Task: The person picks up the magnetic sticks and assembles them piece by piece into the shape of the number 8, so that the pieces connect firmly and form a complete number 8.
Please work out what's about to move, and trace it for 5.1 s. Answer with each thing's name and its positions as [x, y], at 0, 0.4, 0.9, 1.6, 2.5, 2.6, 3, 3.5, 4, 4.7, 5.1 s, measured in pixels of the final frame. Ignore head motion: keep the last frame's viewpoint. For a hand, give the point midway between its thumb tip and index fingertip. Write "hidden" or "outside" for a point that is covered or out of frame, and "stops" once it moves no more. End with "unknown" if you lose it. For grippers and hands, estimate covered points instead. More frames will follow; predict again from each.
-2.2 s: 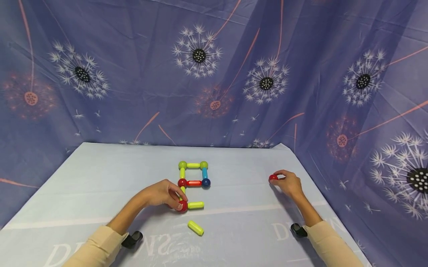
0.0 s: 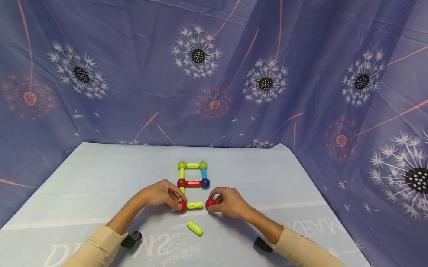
yellow-green magnetic stick: [195, 228] [195, 228] [195, 228] [195, 228] [193, 226] [193, 227] [193, 226] [196, 213] [205, 189] stops
right hand: [208, 207] [206, 208] [206, 206] [197, 215] [188, 231] [188, 232] [188, 232] [192, 216] [201, 190] [205, 188] [205, 189]

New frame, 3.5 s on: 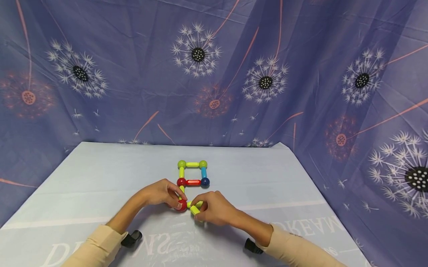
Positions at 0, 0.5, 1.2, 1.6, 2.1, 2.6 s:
yellow-green magnetic stick: [196, 212] [205, 188] [208, 188] [207, 189] stops
right hand: [192, 216] [201, 189] [205, 188] [205, 189] [206, 191] [207, 192]

